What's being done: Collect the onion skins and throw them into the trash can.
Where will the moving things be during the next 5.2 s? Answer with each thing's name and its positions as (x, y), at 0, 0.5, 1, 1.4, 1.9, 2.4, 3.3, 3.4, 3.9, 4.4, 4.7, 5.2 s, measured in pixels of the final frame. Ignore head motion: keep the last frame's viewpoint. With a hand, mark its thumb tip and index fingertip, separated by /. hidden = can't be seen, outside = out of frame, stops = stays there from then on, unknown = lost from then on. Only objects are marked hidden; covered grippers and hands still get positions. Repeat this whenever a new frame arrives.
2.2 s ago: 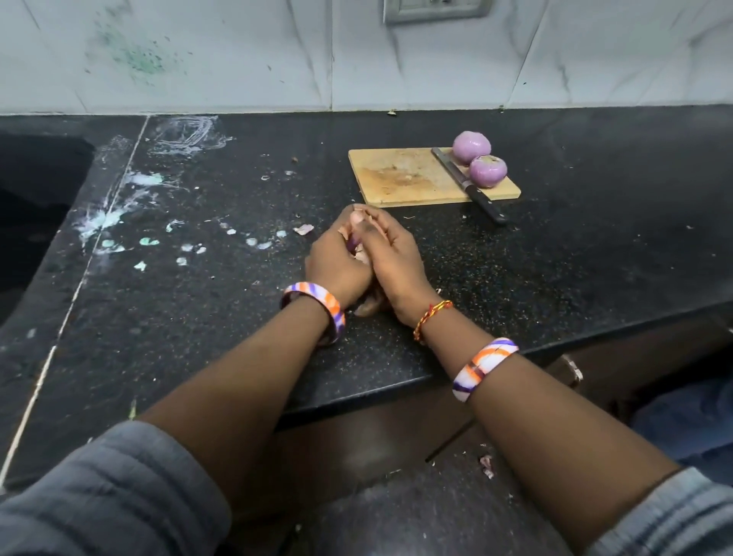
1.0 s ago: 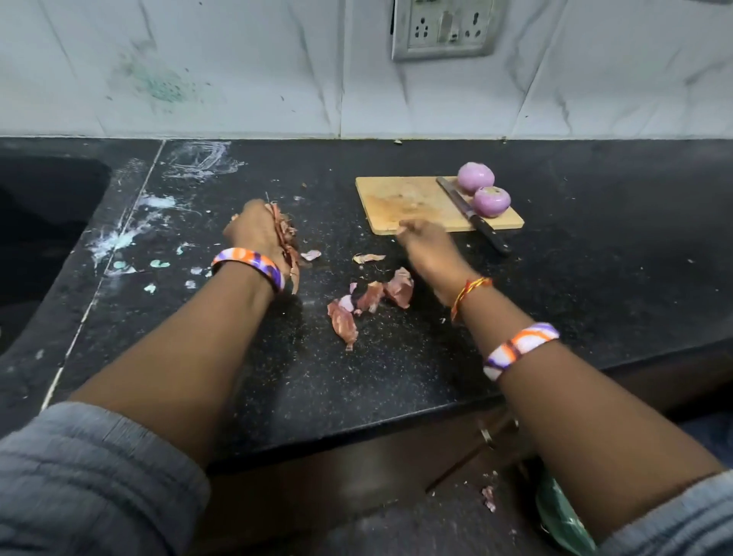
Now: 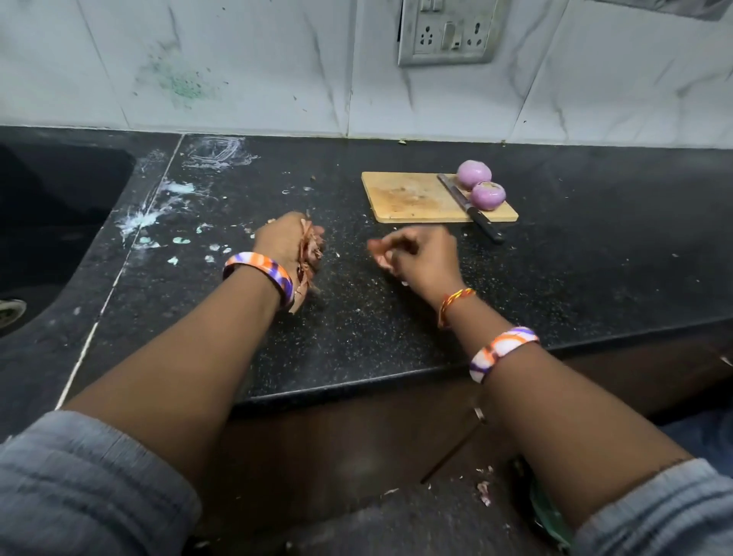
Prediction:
bunch of onion skins: (306, 257) (345, 251) (343, 251) (325, 259) (344, 258) (340, 242) (302, 257) (313, 264) (341, 292) (343, 294) (368, 286) (369, 257)
left hand: (310, 222)/(319, 232) (340, 197)/(371, 227) (352, 205)/(350, 219) (342, 222)/(343, 231) (378, 225)/(379, 248) (364, 200)/(363, 211) (314, 212)/(310, 223) (332, 218)/(324, 233) (347, 264)/(345, 257) (374, 300)/(366, 279) (418, 273)/(423, 293) (385, 237)/(408, 249)
right hand: (391, 254)/(377, 248) (369, 231)/(362, 208) (382, 219)/(393, 201) (410, 291)/(391, 289) (418, 279)/(421, 262) (466, 224)/(455, 221) (340, 255)/(338, 250) (372, 265)/(370, 260) (440, 310)/(429, 308) (437, 364)/(424, 364) (432, 289)/(450, 277) (374, 319)/(400, 237)

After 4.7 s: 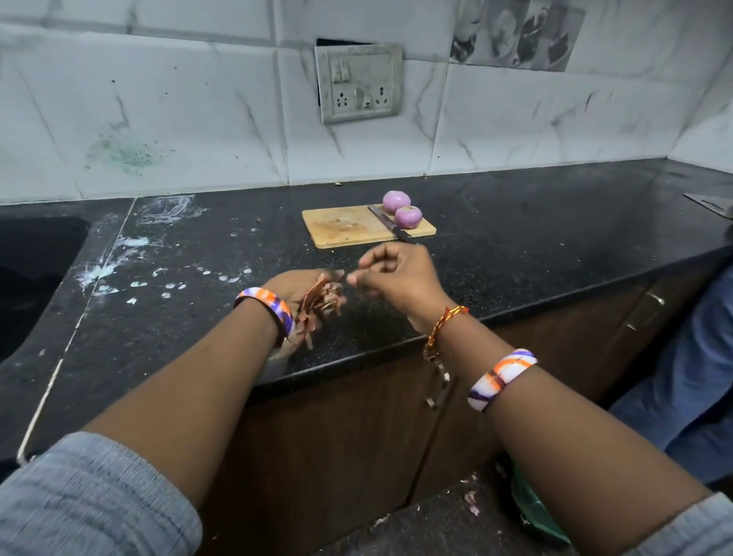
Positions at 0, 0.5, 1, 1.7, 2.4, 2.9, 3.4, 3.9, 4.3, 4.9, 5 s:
bunch of onion skins: (317, 305) (312, 278) (244, 316) outside outside outside outside hidden hidden hidden hidden
black-handled knife: (392, 225) (392, 225) (392, 225) (392, 225) (392, 225) (392, 225) (392, 225) (392, 225) (392, 225) (333, 219) (330, 217)
left hand: (342, 276)/(344, 288) (309, 250)/(324, 254) (218, 300)/(241, 293) outside unknown
right hand: (349, 283)/(359, 271) (294, 300)/(310, 242) (196, 323)/(185, 305) outside outside outside outside (373, 336)/(367, 343) (401, 244)/(403, 227) (330, 233)/(330, 226) (322, 224)/(329, 223)

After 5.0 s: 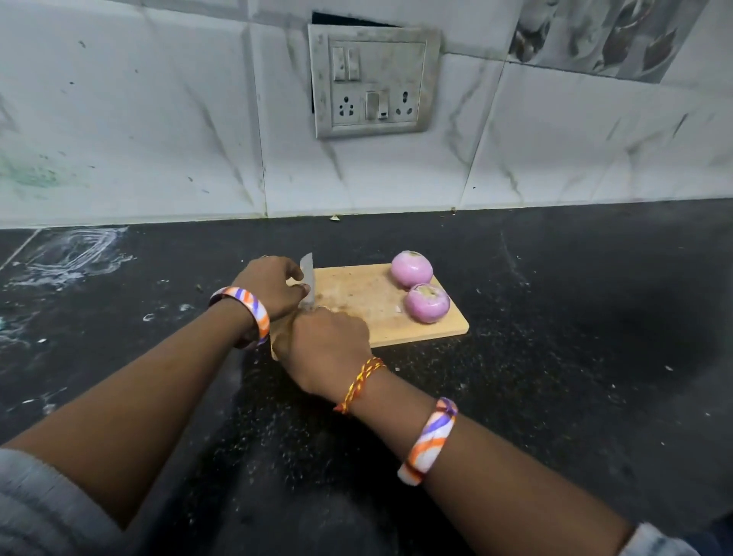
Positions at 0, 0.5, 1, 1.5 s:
black-handled knife: (307, 293) (309, 289) (317, 267) (318, 321)
wooden cutting board: (366, 305) (367, 307) (353, 309) (351, 309)
peeled purple onion: (411, 269) (408, 267) (392, 269) (366, 272)
peeled purple onion: (426, 303) (419, 308) (401, 308) (377, 314)
left hand: (305, 281)/(300, 273) (386, 279)/(368, 252) (314, 285)/(298, 288) (322, 286)/(305, 286)
right hand: (282, 326)/(298, 315) (390, 272)/(409, 243) (382, 281)/(387, 249) (354, 281)/(364, 248)

